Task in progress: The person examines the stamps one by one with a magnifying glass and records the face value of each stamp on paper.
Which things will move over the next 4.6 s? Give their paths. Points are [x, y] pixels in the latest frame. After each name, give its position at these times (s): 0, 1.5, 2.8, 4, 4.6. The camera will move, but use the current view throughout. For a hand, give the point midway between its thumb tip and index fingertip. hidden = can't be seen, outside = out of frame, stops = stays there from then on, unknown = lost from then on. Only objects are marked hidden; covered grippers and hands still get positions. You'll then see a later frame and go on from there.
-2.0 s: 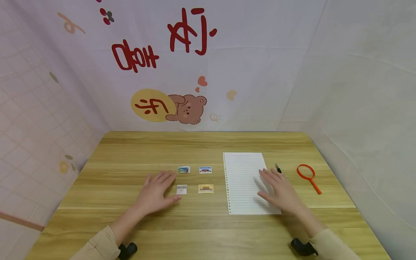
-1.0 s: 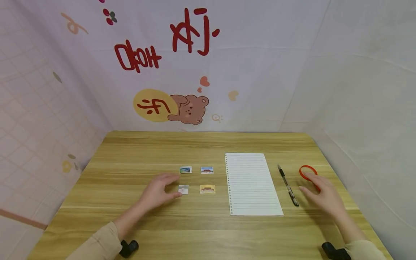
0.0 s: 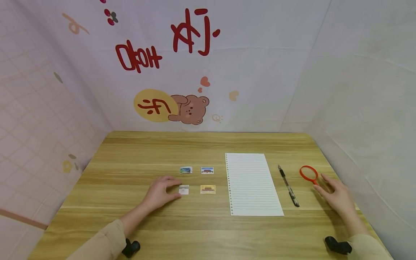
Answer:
red magnifying glass: [313, 180] [314, 182] [267, 171] [207, 181] [199, 184]
right hand: [321, 181] [321, 185] [273, 175] [212, 184] [203, 186]

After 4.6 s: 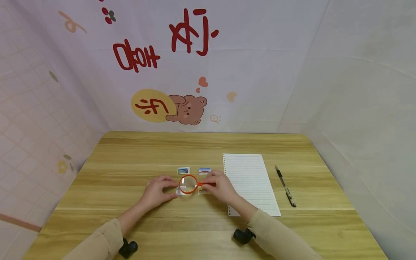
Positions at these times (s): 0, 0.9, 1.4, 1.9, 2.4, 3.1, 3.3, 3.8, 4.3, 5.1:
red magnifying glass: [196, 184] [192, 188] [191, 189] [190, 189] [191, 187] [213, 181] [223, 178] [251, 170] [278, 170] [306, 177]
right hand: [200, 186] [195, 190] [194, 191] [194, 191] [194, 190] [217, 184] [227, 181] [255, 174] [284, 175] [312, 182]

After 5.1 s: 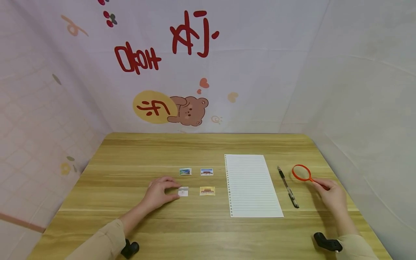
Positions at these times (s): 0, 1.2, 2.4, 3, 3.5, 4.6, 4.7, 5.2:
right hand: [315, 183] [318, 186] [323, 185] [311, 178] [294, 178] [284, 177] stops

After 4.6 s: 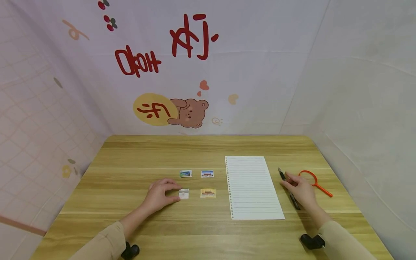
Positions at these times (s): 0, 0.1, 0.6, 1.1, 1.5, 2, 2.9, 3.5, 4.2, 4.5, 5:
black pen: [289, 188] [289, 188] [288, 184] [290, 182] [285, 184] [276, 185] [272, 176] [272, 173] [266, 170] [261, 167] [258, 167]
left hand: [180, 195] [180, 195] [180, 195] [182, 191] [197, 190] [222, 196] [243, 204] [244, 209] unknown
right hand: [284, 178] [284, 178] [284, 179] [287, 178] [282, 174] [273, 172] [262, 166] [257, 167] [249, 168] [245, 167] [243, 167]

